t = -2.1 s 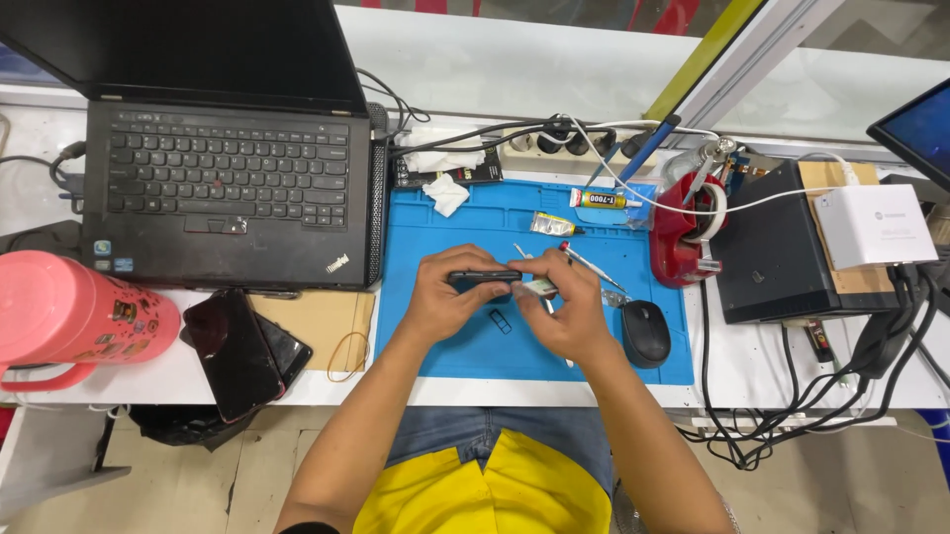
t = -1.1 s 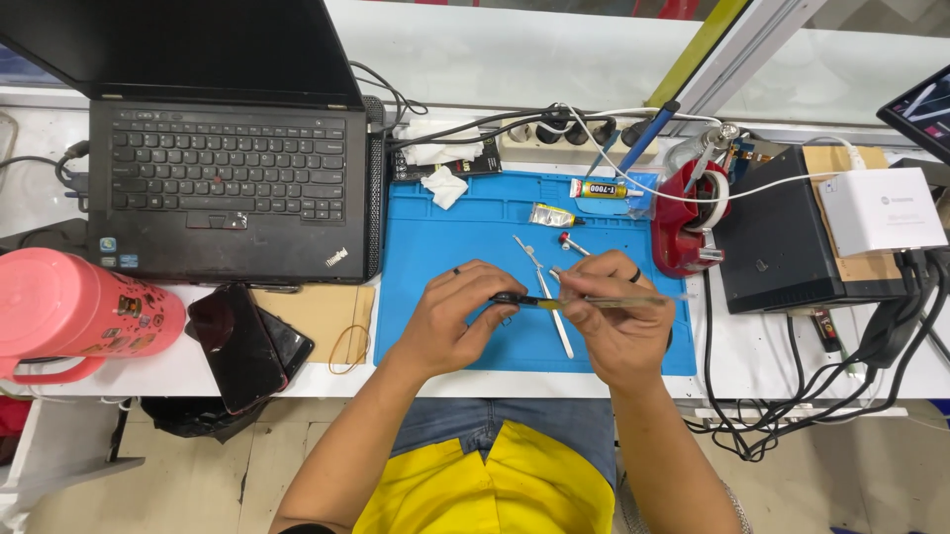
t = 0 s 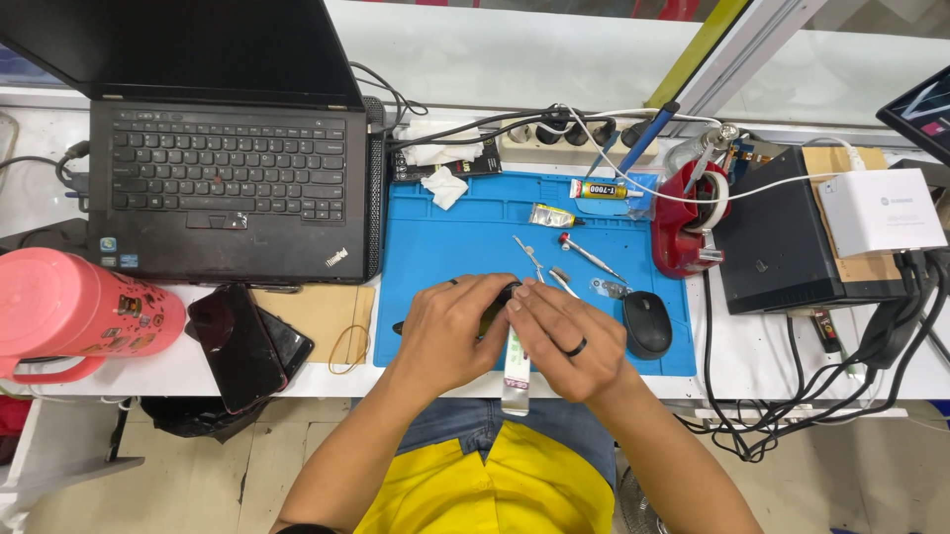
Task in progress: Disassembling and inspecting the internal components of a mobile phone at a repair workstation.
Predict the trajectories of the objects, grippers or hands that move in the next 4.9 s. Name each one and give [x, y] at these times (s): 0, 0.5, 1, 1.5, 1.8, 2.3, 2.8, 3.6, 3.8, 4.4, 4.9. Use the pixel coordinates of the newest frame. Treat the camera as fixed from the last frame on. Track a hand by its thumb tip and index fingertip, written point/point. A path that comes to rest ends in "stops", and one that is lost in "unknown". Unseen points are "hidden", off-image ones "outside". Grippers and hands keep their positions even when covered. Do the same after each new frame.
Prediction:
black smartphone body: [497, 304] [518, 315] [504, 306] [487, 270] [480, 223] [467, 213] [464, 223] [453, 224] [450, 228] [466, 240] [466, 242]
black phone back cover: hidden hidden [509, 297] [488, 270] [483, 222] [470, 211] hidden hidden hidden hidden hidden
flat metal pry tool: [517, 368] [589, 290] [567, 320] [535, 325] [537, 272] [565, 229] [545, 227] [527, 226] [507, 286] [541, 228] [544, 232]
left hand: [509, 307]/[521, 285] [520, 320]/[529, 300] [515, 304]/[515, 263] [464, 255]/[499, 231] [491, 224]/[454, 174] [486, 221]/[443, 177] [487, 230]/[451, 189] [485, 227]/[438, 183] [464, 215]/[440, 194] [478, 229]/[465, 221] [473, 228]/[462, 223]
right hand: [509, 310]/[499, 309] [545, 299]/[542, 295] [518, 317]/[529, 315] [523, 302]/[529, 297] [512, 283]/[515, 260] [558, 241]/[541, 231] [516, 231]/[520, 224] [498, 233]/[503, 234] [491, 254]/[492, 254] [512, 225]/[516, 226] [511, 229]/[514, 227]

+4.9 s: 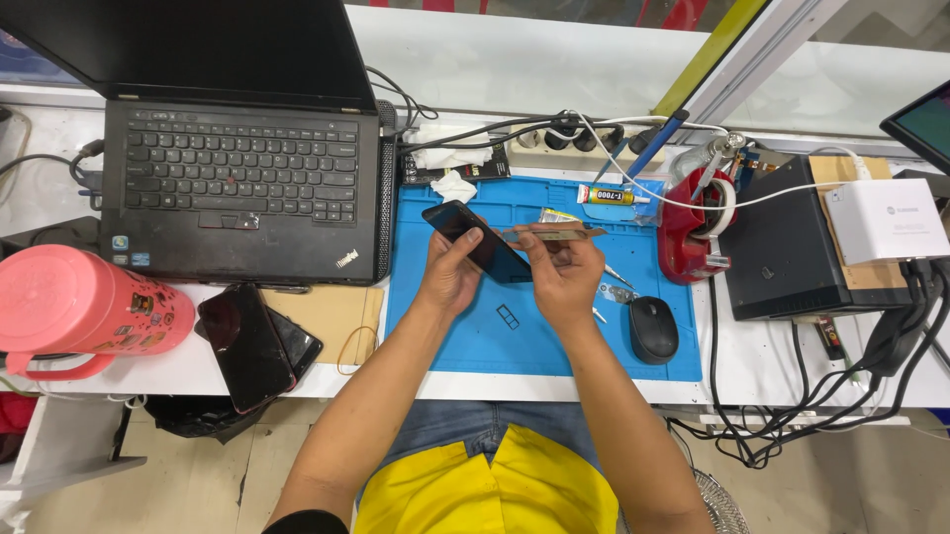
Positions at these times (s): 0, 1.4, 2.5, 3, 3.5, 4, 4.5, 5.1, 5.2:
black smartphone body: [478, 243] [470, 246] [447, 245] [454, 232] [486, 252] stops
black phone back cover: hidden [476, 243] [499, 224] [502, 252] [512, 278] stops
flat metal pry tool: [557, 234] [531, 239] [554, 234] [531, 246] [537, 221] stops
left hand: [485, 230]/[475, 225] [470, 219]/[453, 205] [423, 212]/[455, 186] [429, 201]/[449, 189] [470, 212]/[502, 197] [498, 231]/[501, 210] [496, 235]/[495, 222] stops
right hand: [524, 231]/[527, 229] [504, 234]/[504, 234] [541, 226]/[533, 257] [533, 254]/[538, 254] [504, 229]/[511, 223] [510, 231]/[510, 226] [506, 237]/[509, 223] stops

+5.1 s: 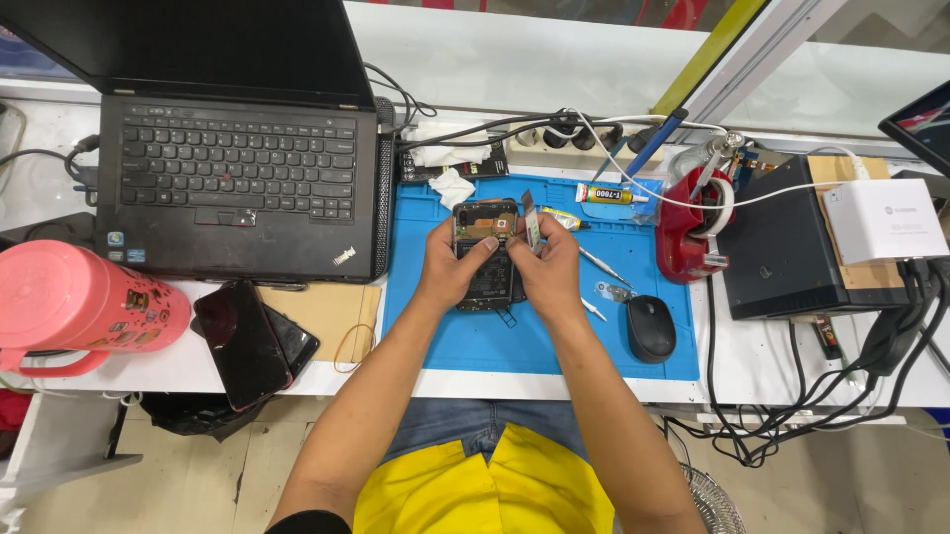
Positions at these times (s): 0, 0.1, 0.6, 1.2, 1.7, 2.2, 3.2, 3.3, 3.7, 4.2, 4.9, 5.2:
black smartphone body: [484, 254] [483, 255] [484, 255] [457, 237] [446, 233] [443, 230] [465, 240] [463, 240] [483, 257] stops
flat metal pry tool: [531, 221] [531, 223] [530, 219] [559, 250] [573, 272] [572, 278] hidden hidden hidden [590, 297] stops
left hand: [493, 237]/[494, 225] [493, 235]/[494, 224] [496, 236]/[496, 204] [464, 210]/[454, 179] [450, 208]/[434, 169] [443, 204]/[427, 167] [436, 207]/[461, 176] [437, 210]/[463, 175] [470, 222]/[498, 189] [486, 227]/[504, 194] [473, 223]/[499, 190] [473, 226]/[501, 191]
right hand: [509, 238]/[505, 228] [507, 238]/[507, 228] [502, 242]/[502, 228] [568, 258]/[564, 239] [580, 277]/[576, 264] [563, 266]/[561, 256] [555, 251]/[556, 254] [558, 243]/[557, 244] [523, 238]/[517, 236] [512, 235]/[504, 232] [513, 235]/[518, 229] [524, 234]/[512, 218]

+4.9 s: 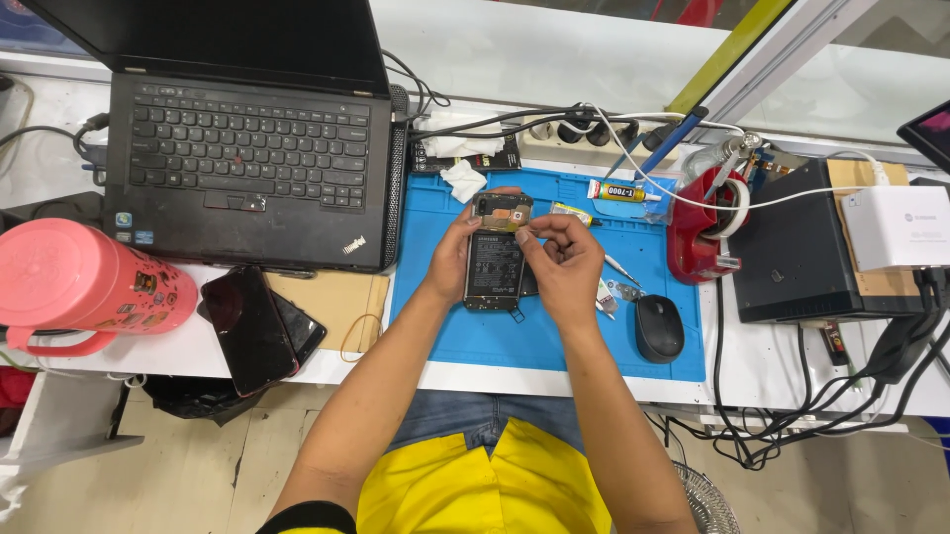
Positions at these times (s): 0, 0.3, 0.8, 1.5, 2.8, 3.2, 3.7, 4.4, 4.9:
right hand: [524, 229]/[530, 224] [536, 229]/[524, 212] [519, 232]/[517, 226] [513, 226]/[507, 223] [523, 225]/[531, 217] [528, 225]/[536, 217] [520, 229]/[529, 219] [526, 227]/[533, 218] [525, 230]/[533, 208]

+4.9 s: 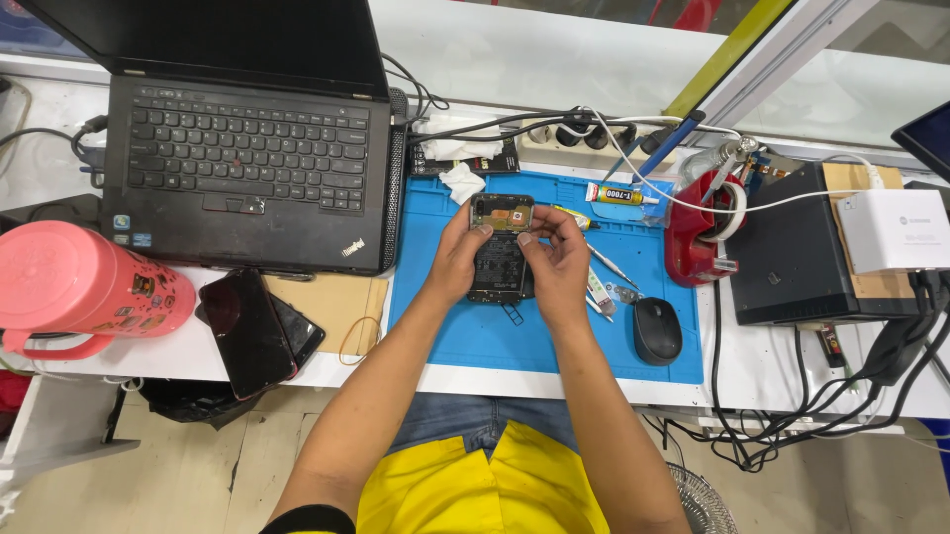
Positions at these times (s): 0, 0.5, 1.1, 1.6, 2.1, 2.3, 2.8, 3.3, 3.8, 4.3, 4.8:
right hand: [525, 232]/[532, 210] [527, 225]/[530, 215] [524, 227]/[530, 217] [522, 238]/[539, 213] [518, 233]/[515, 232] [522, 230]/[516, 233] [521, 226]/[527, 228] [521, 225]/[529, 220] [524, 224]/[522, 228] [527, 227]/[523, 230] [524, 222]/[528, 219]

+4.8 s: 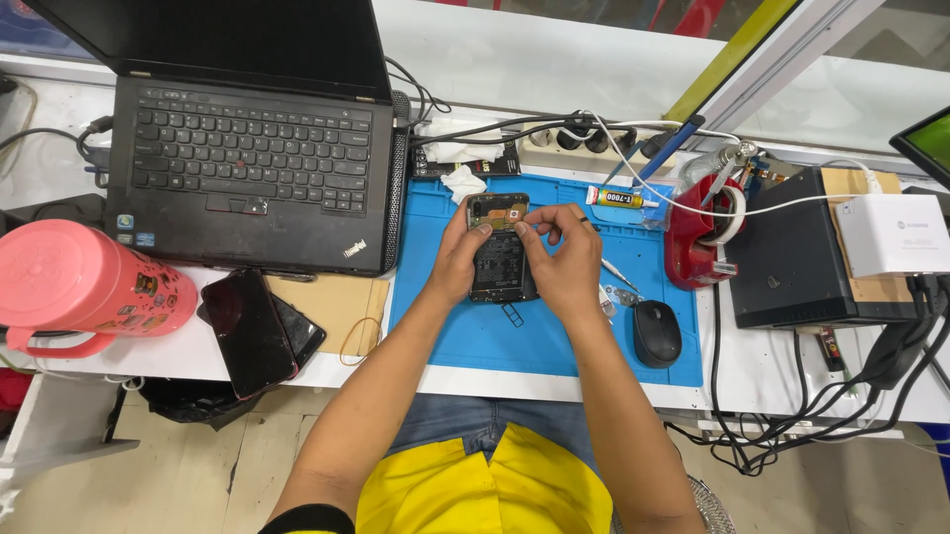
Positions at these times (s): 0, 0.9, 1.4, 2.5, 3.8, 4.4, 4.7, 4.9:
black smartphone body: [497, 248] [500, 248] [470, 224] [478, 232] [465, 225] stops
black phone back cover: [528, 279] [528, 279] [528, 279] [537, 233] [537, 244] [534, 251] [534, 247] [533, 244]
left hand: [487, 229]/[503, 199] [493, 226]/[506, 202] [473, 207]/[455, 165] [471, 213]/[466, 174] [454, 207]/[449, 168] [453, 206]/[446, 167] [454, 206]/[447, 167] [459, 208]/[453, 167]
right hand: [526, 224]/[530, 221] [525, 224]/[526, 214] [557, 244]/[561, 231] [557, 257]/[570, 220] [563, 245]/[566, 220] [490, 360]/[484, 346] [526, 315]/[526, 302] [541, 268]/[566, 247]

